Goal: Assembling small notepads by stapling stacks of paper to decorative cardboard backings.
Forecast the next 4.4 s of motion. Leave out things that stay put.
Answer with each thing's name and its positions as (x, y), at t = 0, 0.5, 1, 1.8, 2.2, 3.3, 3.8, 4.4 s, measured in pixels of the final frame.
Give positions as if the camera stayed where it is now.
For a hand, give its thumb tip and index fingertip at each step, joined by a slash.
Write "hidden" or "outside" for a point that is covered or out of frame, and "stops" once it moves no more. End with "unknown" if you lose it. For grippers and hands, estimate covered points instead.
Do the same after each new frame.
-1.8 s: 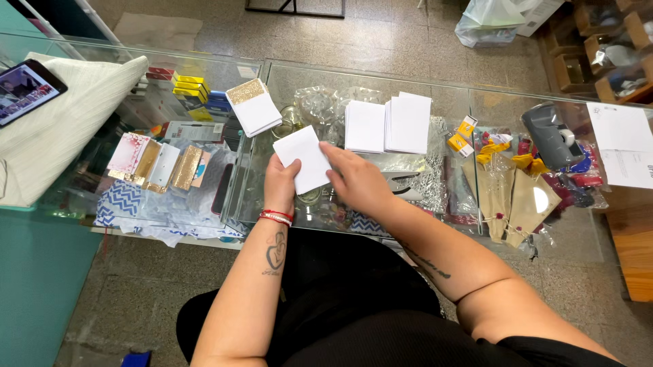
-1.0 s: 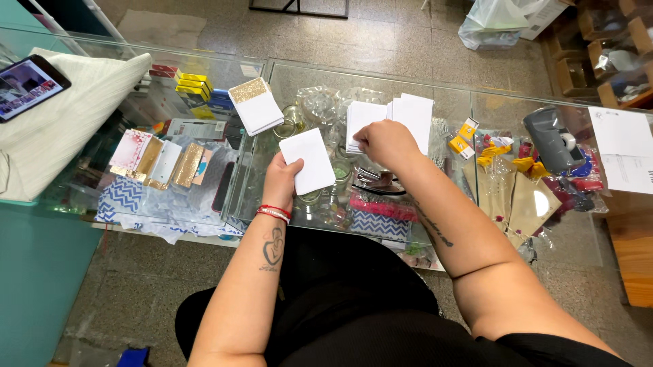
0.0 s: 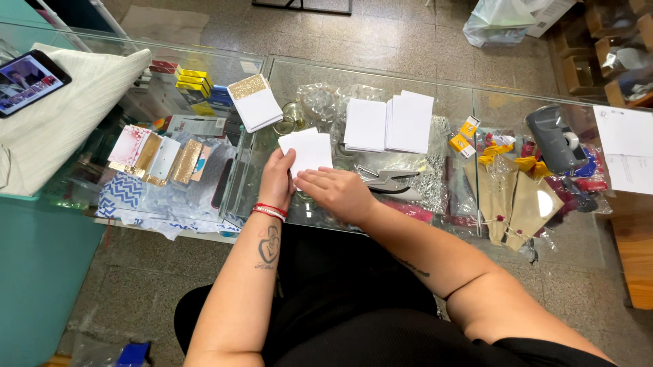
small stack of white paper: (308, 154) (301, 157) (301, 159) (297, 161) (301, 157) (291, 166) (289, 169) (288, 176)
gold glitter cardboard backing: (187, 161) (187, 161) (187, 161) (187, 161) (187, 161) (187, 158) (179, 146) (272, 151)
left hand: (290, 148)/(293, 148) (297, 161)/(290, 147) (299, 172)/(288, 156) (295, 173)/(290, 160) (292, 170)/(288, 158) (198, 175)/(180, 164) (177, 162)/(170, 156) (259, 163)/(256, 151)
right hand: (310, 189)/(298, 182) (314, 185)/(328, 140) (312, 188)/(323, 144) (308, 181)/(303, 140) (315, 158)/(307, 153) (307, 167)/(301, 163) (304, 170)/(296, 161) (300, 171)/(290, 145)

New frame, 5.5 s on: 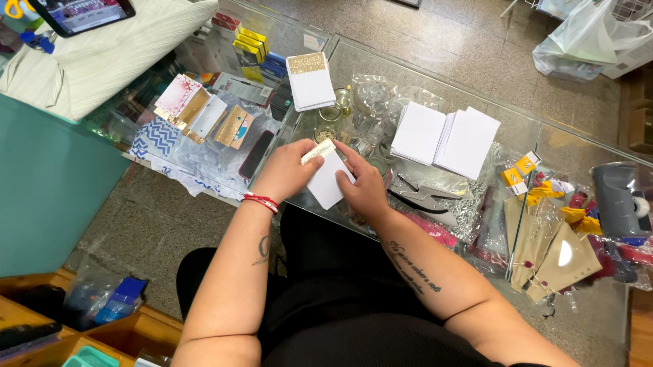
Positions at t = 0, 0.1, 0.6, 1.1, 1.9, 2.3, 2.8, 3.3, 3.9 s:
small stack of white paper: (329, 177) (329, 178) (343, 156) (340, 145) (337, 138) (328, 130) (337, 128) (324, 120) (317, 110)
gold glitter cardboard backing: (317, 151) (317, 150) (317, 144) (311, 142) (356, 165) (352, 155) (362, 156) (348, 152) (342, 142)
black and silver plier stapler: (423, 199) (423, 199) (423, 199) (423, 199) (423, 199) (412, 195) (371, 178) (350, 175) (344, 160)
left hand: (320, 159)/(320, 155) (320, 159)/(319, 157) (322, 152)/(319, 153) (323, 142)/(322, 143) (345, 166)/(341, 161) (339, 159)/(333, 155) (349, 159)/(343, 153) (332, 157)/(325, 149) (324, 149)/(318, 140)
right hand: (338, 176)/(331, 141) (339, 175)/(331, 142) (346, 163)/(357, 134) (353, 156)/(368, 128) (368, 168)/(388, 134) (404, 209)/(428, 179) (365, 191)/(375, 171) (326, 188)/(334, 176) (328, 166)/(333, 178)

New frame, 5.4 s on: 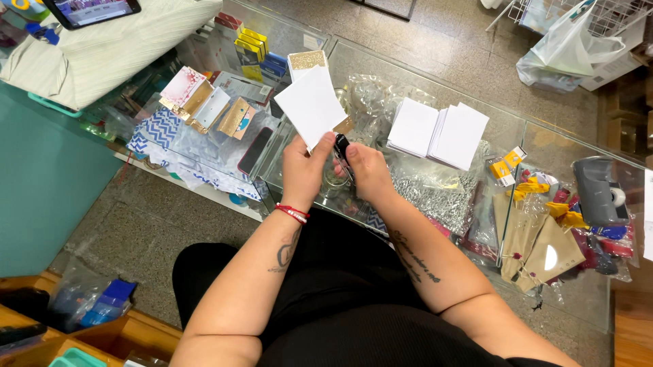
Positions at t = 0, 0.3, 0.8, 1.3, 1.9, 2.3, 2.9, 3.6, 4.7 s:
small stack of white paper: (310, 109) (288, 105) (300, 113) (306, 121) (316, 78) stops
gold glitter cardboard backing: (341, 126) (320, 128) (320, 135) (291, 89) (310, 52) stops
black and silver plier stapler: (344, 152) (338, 166) (335, 171) (339, 167) (346, 158) (349, 153) (351, 157) (425, 180) (425, 180)
small stack of white paper: (413, 126) (413, 126) (413, 126) (413, 126) (413, 126) (413, 126) (413, 126) (413, 126) (378, 123)
left hand: (336, 133)/(332, 146) (306, 123)/(313, 136) (314, 140)/(302, 134) (293, 94)/(276, 86) (292, 56)/(277, 39) (302, 57)/(284, 33) (309, 116)/(310, 105) (332, 148)/(338, 150) (350, 126)/(365, 141)
right hand: (341, 146)/(338, 172) (328, 181)/(343, 160) (327, 188)/(344, 157) (329, 186)/(343, 156) (334, 188)/(345, 157) (337, 189)/(344, 157) (339, 183)/(346, 159) (401, 167)/(406, 139) (385, 143)/(378, 128)

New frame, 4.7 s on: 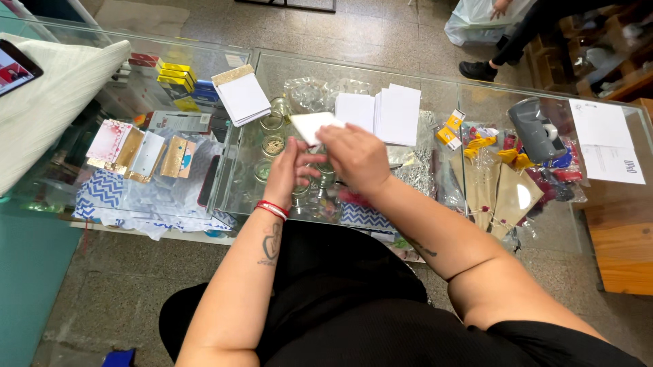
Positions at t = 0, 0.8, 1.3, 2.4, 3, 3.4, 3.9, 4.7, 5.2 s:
small stack of white paper: (316, 127) (298, 147) (301, 155) (293, 157) (295, 158) (297, 159) (299, 161) (292, 154) (297, 157)
left hand: (291, 137)/(311, 147) (293, 157)/(290, 145) (293, 164)/(290, 152) (287, 160)/(279, 149) (289, 160)/(278, 146) (291, 161)/(280, 146) (292, 161)/(283, 147) (287, 155)/(282, 146) (295, 164)/(289, 157)
right hand: (327, 145)/(316, 133) (310, 181)/(303, 172) (318, 183)/(313, 168) (348, 136)/(348, 133) (348, 142)/(350, 138) (350, 136)/(349, 133) (353, 137)/(345, 134) (299, 183)/(306, 141) (304, 190)/(320, 138)

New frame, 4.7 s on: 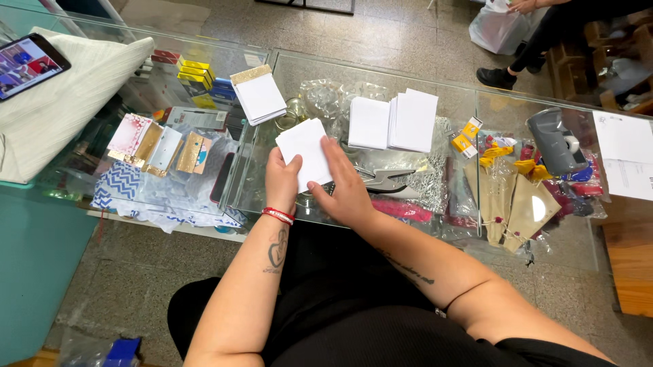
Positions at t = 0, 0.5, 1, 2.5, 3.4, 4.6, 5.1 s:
left hand: (300, 155)/(295, 146) (308, 165)/(302, 157) (299, 166)/(297, 154) (299, 164)/(292, 155) (298, 165)/(293, 156) (289, 160)/(281, 145) (299, 170)/(291, 152)
right hand: (311, 184)/(320, 142) (316, 191)/(334, 140) (319, 178)/(327, 134) (361, 142)/(361, 139) (364, 143)/(362, 141) (304, 177)/(321, 135) (318, 168)/(316, 155)

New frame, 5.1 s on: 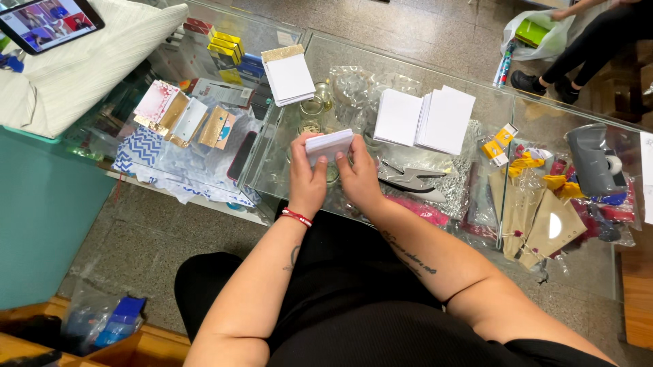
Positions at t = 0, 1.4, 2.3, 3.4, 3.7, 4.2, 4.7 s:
small stack of white paper: (329, 146) (327, 147) (319, 163) (322, 166) (323, 166) (326, 142) (326, 144)
gold cardboard backing: (214, 125) (214, 125) (299, 131) (308, 143) (310, 145) (296, 135) (296, 139)
left hand: (323, 157)/(316, 138) (254, 140)/(263, 121) (287, 147)/(286, 130) (305, 151)/(305, 140) (307, 152)/(308, 144) (298, 139)/(300, 132) (302, 143)/(304, 141)
right hand: (341, 156)/(341, 144) (338, 154)/(338, 138) (332, 163)/(325, 140) (330, 165)/(320, 139) (331, 165)/(322, 140) (337, 147)/(341, 128) (335, 148)/(337, 137)

